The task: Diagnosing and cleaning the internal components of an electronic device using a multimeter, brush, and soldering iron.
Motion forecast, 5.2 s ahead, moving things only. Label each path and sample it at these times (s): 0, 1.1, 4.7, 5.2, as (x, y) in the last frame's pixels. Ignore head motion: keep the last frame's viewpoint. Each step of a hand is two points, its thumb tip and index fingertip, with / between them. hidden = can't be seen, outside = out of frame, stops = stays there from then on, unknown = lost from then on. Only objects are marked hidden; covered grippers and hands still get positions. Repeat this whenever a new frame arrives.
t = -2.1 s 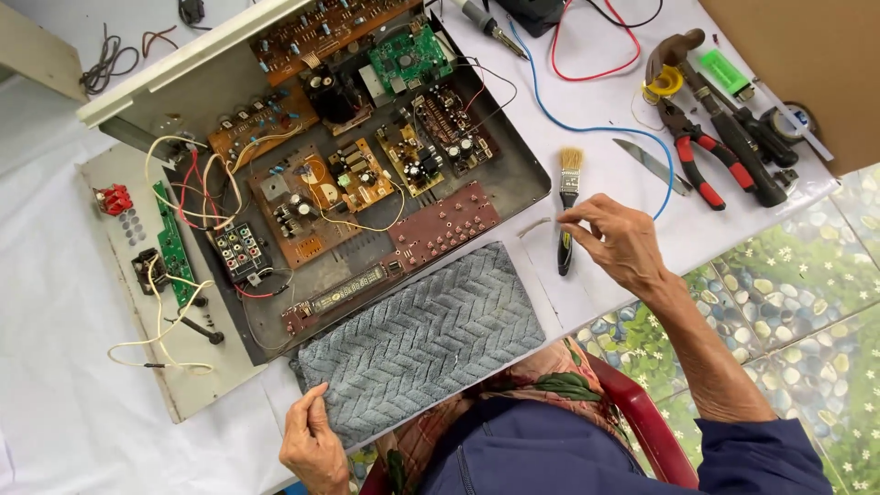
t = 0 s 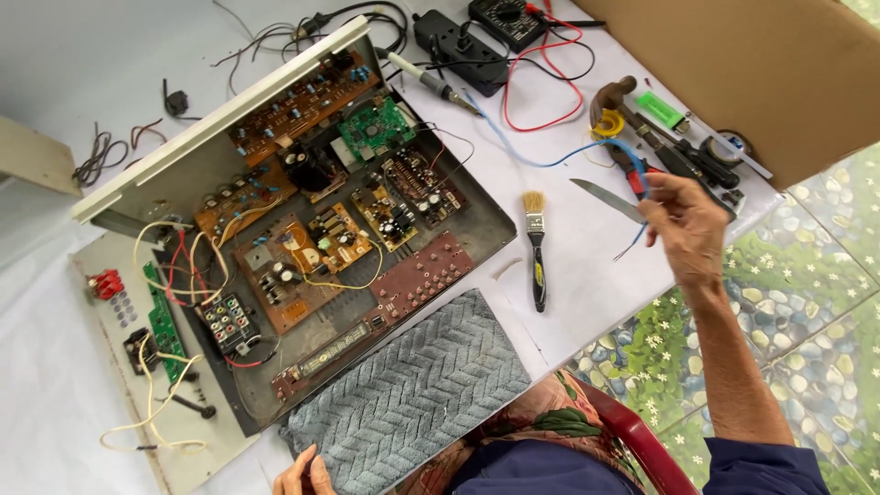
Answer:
blue wire: (564, 158) outside (392, 35) (301, 236)
right hand: (640, 204)/(645, 179) outside outside (389, 214)/(382, 203)

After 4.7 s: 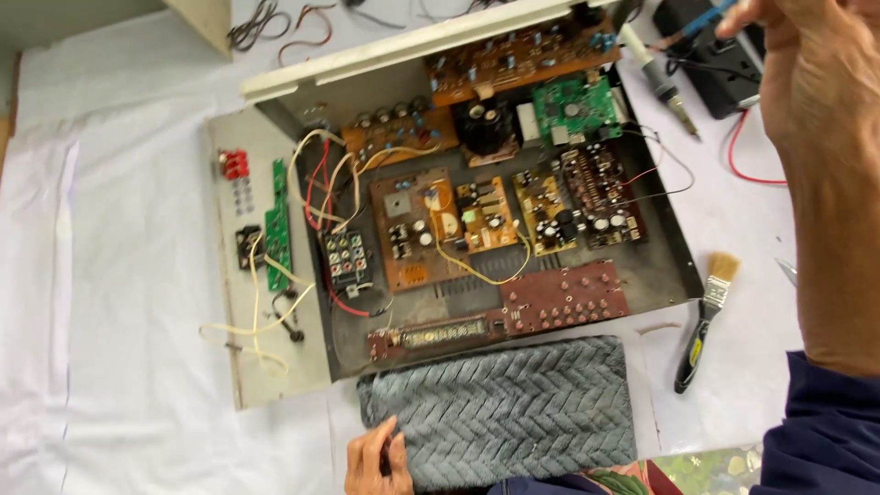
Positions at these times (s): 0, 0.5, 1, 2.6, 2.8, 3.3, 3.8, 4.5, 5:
blue wire: (701, 22) (464, 229) (482, 380) (476, 396) stops
left hand: (399, 436)/(394, 421) (403, 436)/(399, 422) (405, 491)/(369, 478) (400, 435)/(375, 415) (401, 435)/(377, 414) (399, 434)/(377, 414) (406, 437)/(383, 417) (408, 441)/(393, 424) (406, 445)/(394, 425)
right hand: outside (612, 253)/(609, 235) (595, 390)/(584, 385) (689, 174)/(685, 173) (691, 175)/(686, 171) (688, 176)/(680, 178) (689, 150)/(685, 152) (622, 256)/(617, 247) (501, 218)/(487, 180)

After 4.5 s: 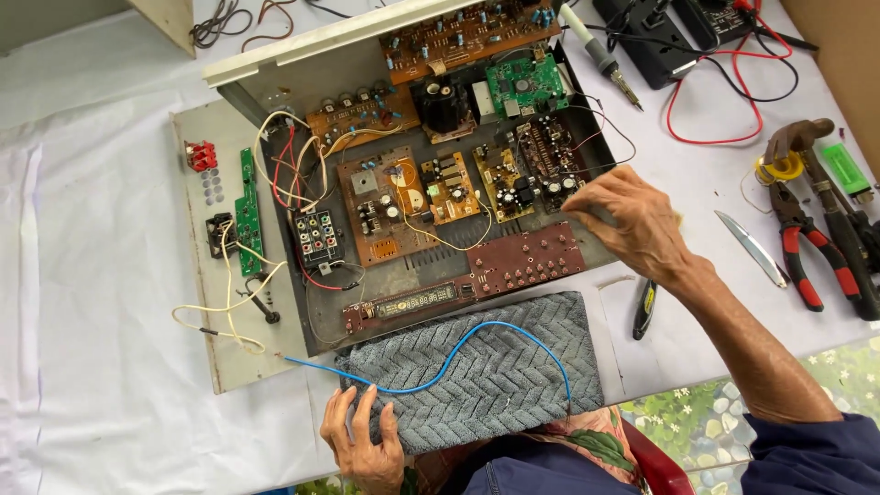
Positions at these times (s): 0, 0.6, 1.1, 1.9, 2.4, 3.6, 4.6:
left hand: (387, 404)/(371, 390) (385, 407)/(372, 392) (381, 407)/(370, 393) (382, 403)/(372, 389) (410, 315)/(395, 293) (394, 321)/(383, 293) (258, 406)/(272, 409)
right hand: (573, 212)/(568, 203) (462, 188)/(446, 153) (471, 165)/(457, 139) (512, 220)/(504, 208) (542, 280)/(534, 263) (551, 272)/(537, 254) (580, 273)/(568, 245)

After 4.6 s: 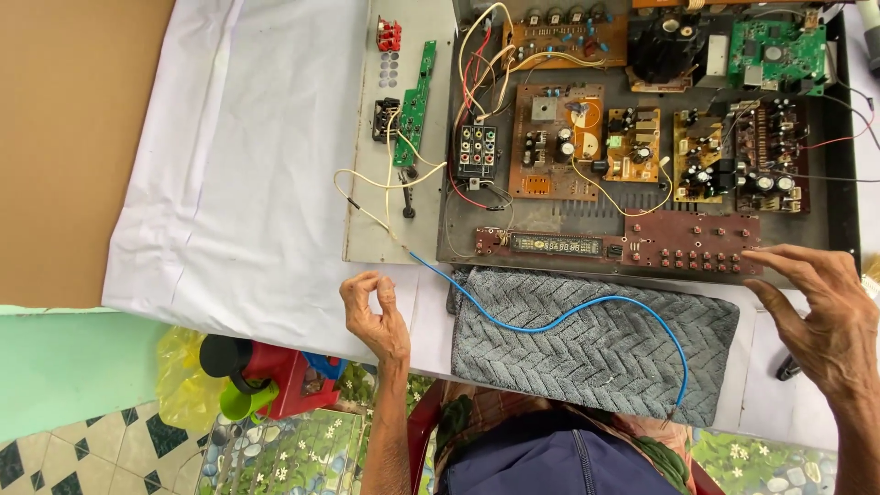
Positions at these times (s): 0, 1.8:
left hand: (380, 281)/(390, 289) (394, 274)/(399, 268)
right hand: (749, 285)/(753, 250) outside

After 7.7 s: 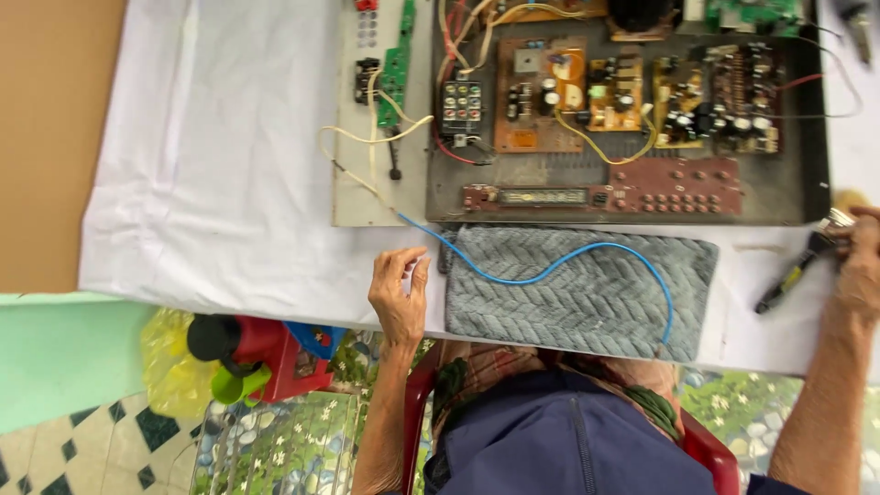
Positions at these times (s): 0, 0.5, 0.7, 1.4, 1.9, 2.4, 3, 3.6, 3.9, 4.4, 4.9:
grey herringbone cloth: (577, 292) (577, 292) (577, 292) (577, 292) (556, 296) (540, 292) stops
left hand: (424, 258)/(425, 252) (509, 286)/(506, 268) (509, 293)/(506, 277) (504, 292)/(499, 266) (458, 293)/(479, 273) (448, 291)/(460, 274) (451, 241)/(458, 228) (492, 200)/(478, 200) (480, 196)/(473, 200) (457, 194)/(452, 199) (455, 195)/(452, 197)
right hand: (867, 224)/(849, 212) (867, 230)/(860, 227) (818, 263)/(817, 260) (722, 292)/(729, 269) (649, 297)/(653, 267) (655, 290)/(658, 270) (623, 269)/(619, 261) (591, 224)/(587, 220) (590, 218)/(587, 214) (560, 213)/(556, 190) (557, 214)/(555, 189)

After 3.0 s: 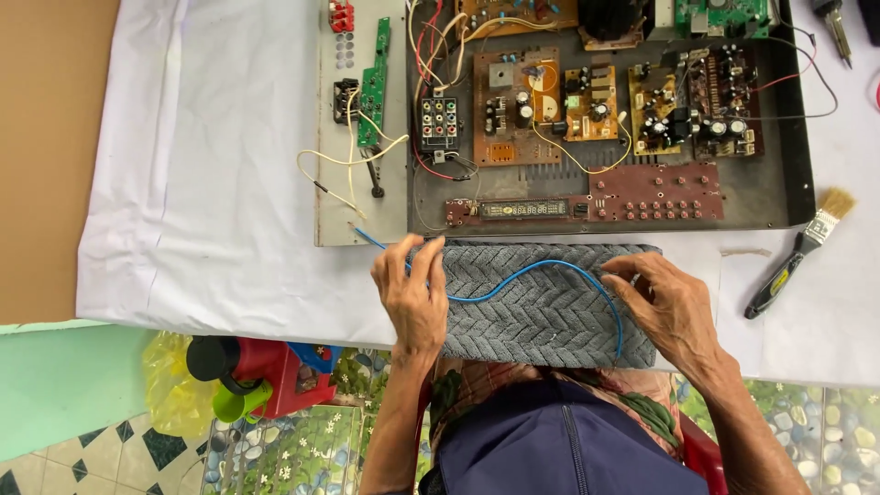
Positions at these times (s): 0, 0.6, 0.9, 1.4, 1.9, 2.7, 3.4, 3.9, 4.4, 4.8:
left hand: (433, 251)/(440, 238) (474, 208)/(459, 208) (462, 204)/(455, 209) (438, 204)/(433, 209) (436, 204)/(434, 207) (445, 209)/(435, 202) (449, 201)/(434, 208) (442, 205)/(429, 204) (434, 206)/(420, 203) (454, 204)/(446, 202)
right hand: (607, 273)/(603, 265) (573, 229)/(568, 225) (572, 222)/(568, 218) (542, 218)/(537, 196) (539, 219)/(535, 195) (877, 248)/(879, 238) outside outside outside outside

